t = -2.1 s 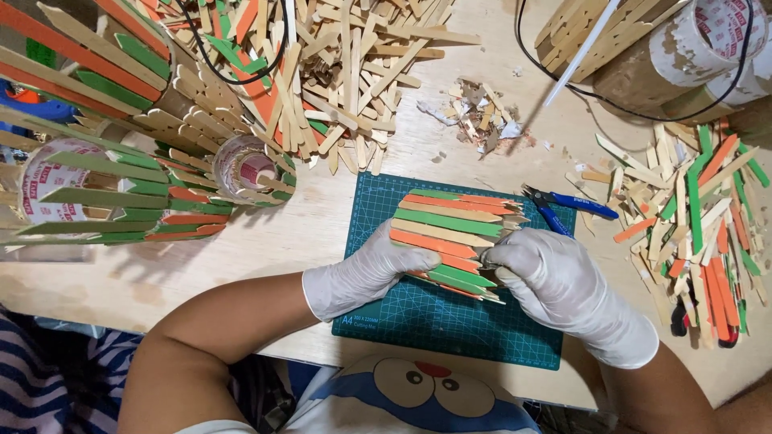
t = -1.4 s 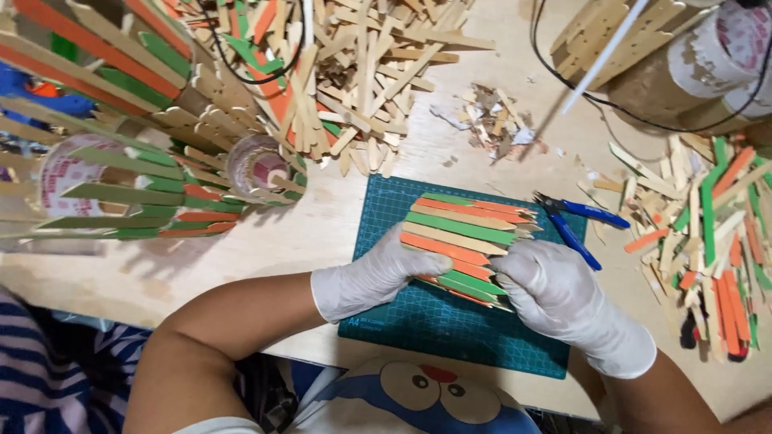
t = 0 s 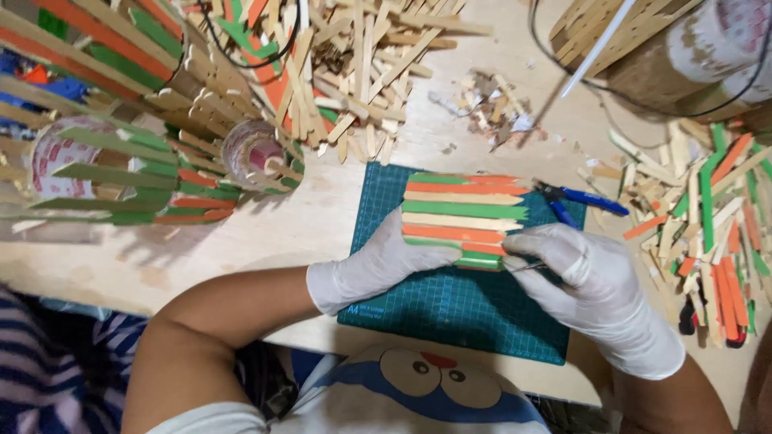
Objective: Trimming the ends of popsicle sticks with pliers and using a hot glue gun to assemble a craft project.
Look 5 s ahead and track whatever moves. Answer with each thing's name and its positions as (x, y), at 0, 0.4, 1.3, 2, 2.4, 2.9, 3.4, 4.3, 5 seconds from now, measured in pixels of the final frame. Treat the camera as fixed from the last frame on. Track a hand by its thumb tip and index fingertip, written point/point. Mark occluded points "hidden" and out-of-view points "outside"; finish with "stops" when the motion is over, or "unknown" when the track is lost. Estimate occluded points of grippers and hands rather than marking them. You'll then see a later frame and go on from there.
tube covered in colored popsicle sticks: (461, 221) (464, 220) (472, 218) (463, 197) (469, 189) (468, 176) stops
utility knife: (528, 265) (530, 258) (532, 245) hidden hidden (490, 208) (484, 208) (482, 209) (498, 213)
left hand: (456, 257)/(465, 203) (460, 256)/(466, 204) (442, 243)/(459, 196) (441, 242)/(453, 177) (451, 247)/(459, 174) (436, 213)/(451, 167) (437, 214)/(450, 170) (433, 213)/(448, 169) (435, 208)/(452, 169)
right hand: (505, 265)/(508, 241) (506, 260)/(508, 242) (523, 248)/(516, 223) (524, 247)/(501, 213) (508, 247)/(504, 223) (496, 220)/(493, 194) (494, 221)/(492, 197) (495, 221)/(490, 198) (493, 214)/(472, 201)

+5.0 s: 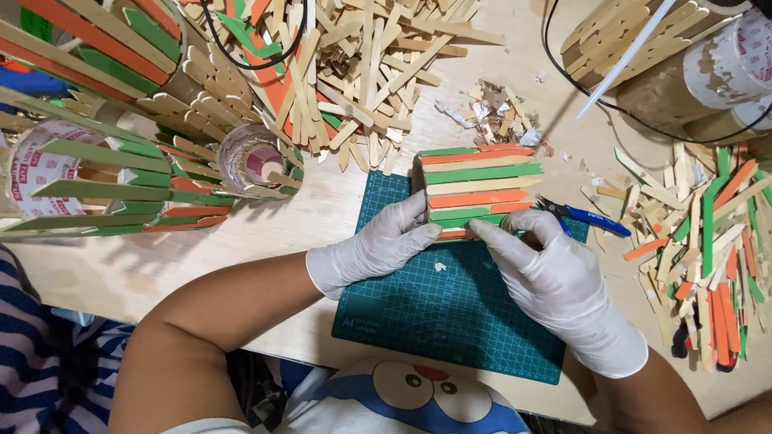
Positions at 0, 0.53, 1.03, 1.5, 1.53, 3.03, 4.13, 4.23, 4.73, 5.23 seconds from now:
utility knife: (504, 234) (515, 237) hidden hidden hidden hidden (578, 193) (614, 191) (625, 179) (619, 195)
right hand: (499, 235)/(478, 222) (515, 243)/(476, 224) (533, 239)/(494, 226) (538, 251)/(518, 222) (527, 250)/(507, 223) (516, 240)/(477, 220) (592, 210)/(579, 178) (617, 204)/(605, 176) (626, 187)/(634, 215) (595, 193)/(604, 209)

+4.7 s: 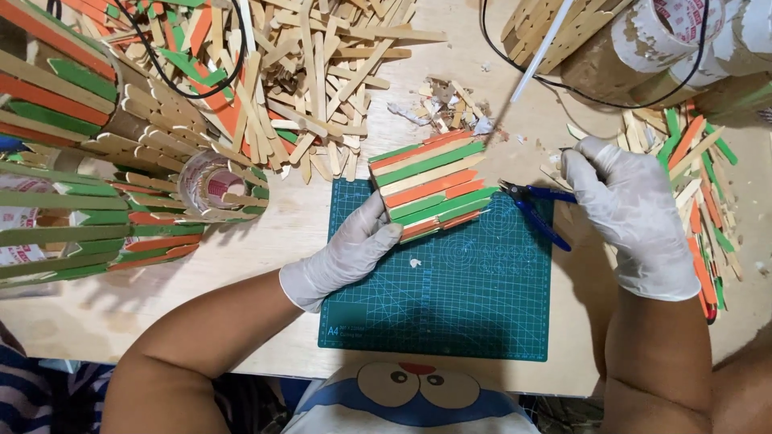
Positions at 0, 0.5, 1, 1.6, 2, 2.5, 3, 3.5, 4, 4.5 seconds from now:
tube covered in colored popsicle sticks: (432, 186) (430, 186) (429, 185) (410, 191) (430, 212) (438, 215) (421, 214) (422, 210) (417, 207) (411, 207)
utility knife: (569, 154) (567, 170) (536, 220) (502, 276) (480, 311) (525, 264) (513, 262) (514, 271) (535, 202) (588, 252)
left hand: (398, 228)/(410, 176) (396, 227)/(409, 178) (407, 234)/(412, 182) (374, 213)/(386, 157) (392, 223)/(409, 175) (394, 217)/(422, 203) (413, 257)/(417, 210) (416, 256)/(424, 208) (414, 246)/(414, 198) (406, 253)/(419, 201)
right hand: (572, 161)/(583, 187) (546, 171)/(558, 185) (555, 269)/(534, 271) (470, 295)/(459, 295) (470, 310)/(458, 307) (526, 238)/(510, 252) (530, 255)/(510, 265) (528, 258)/(507, 217) (545, 191)/(527, 196) (586, 257)/(570, 246)

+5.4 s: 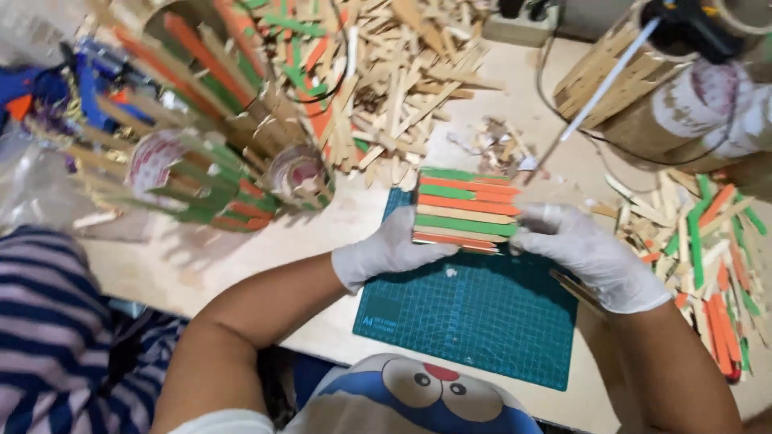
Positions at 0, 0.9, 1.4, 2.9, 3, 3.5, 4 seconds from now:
tube covered in colored popsicle sticks: (467, 212) (459, 196) (460, 196) (458, 198) (460, 199) (497, 174) (469, 144)
left hand: (455, 248)/(463, 217) (456, 229)/(466, 194) (456, 230)/(465, 194) (454, 233)/(463, 197) (454, 235)/(463, 197) (487, 236)/(500, 174) (455, 193)/(461, 114)
right hand: (510, 242)/(495, 217) (597, 168)/(569, 162) (594, 176)/(581, 170) (556, 239)/(546, 182) (541, 246)/(537, 177) (507, 147)/(478, 141) (461, 301)/(431, 287)

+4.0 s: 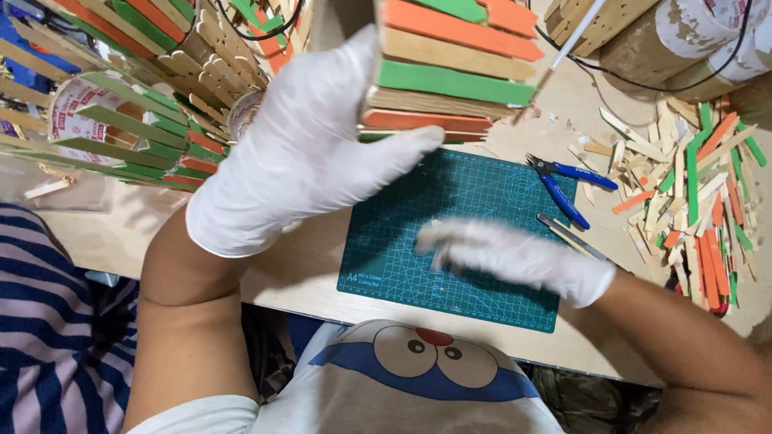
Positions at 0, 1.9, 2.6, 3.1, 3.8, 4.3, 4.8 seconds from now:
tube covered in colored popsicle sticks: (444, 63) (449, 152) (447, 149) (452, 148) stops
black hot glue gun: hidden hidden (549, 142) (498, 166) (503, 153) (506, 146) (516, 129)
left hand: (430, 128)/(431, 21) (445, 196)/(462, 146) (435, 191)/(446, 153) (432, 189)/(447, 155) stops

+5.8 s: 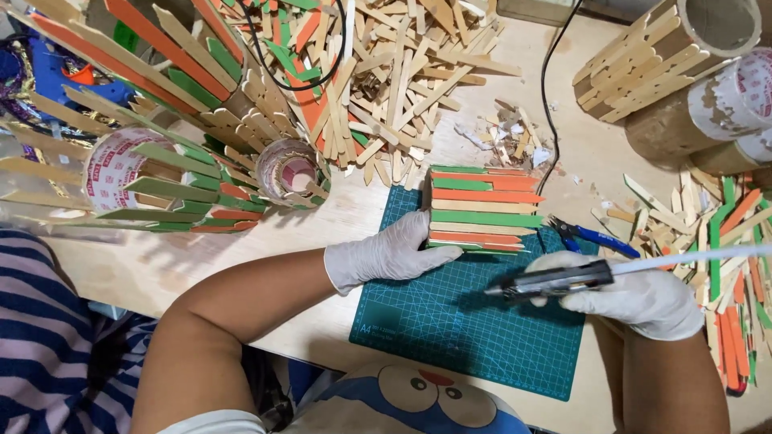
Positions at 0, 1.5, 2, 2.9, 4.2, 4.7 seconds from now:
tube covered in colored popsicle sticks: (484, 210) (479, 209) (476, 195) (520, 192) (495, 186) (495, 191)
black hot glue gun: (555, 281) outside outside outside (711, 196) (665, 212)
left hand: (461, 251)/(481, 221) (462, 251)/(482, 221) (452, 244)/(438, 210) outside/(771, 213) (456, 202)/(448, 168) (480, 204)/(498, 179)
right hand: (568, 305)/(531, 275) outside/(750, 203) outside/(745, 244) outside/(756, 218) (662, 207)/(678, 197) (613, 229)/(632, 189)

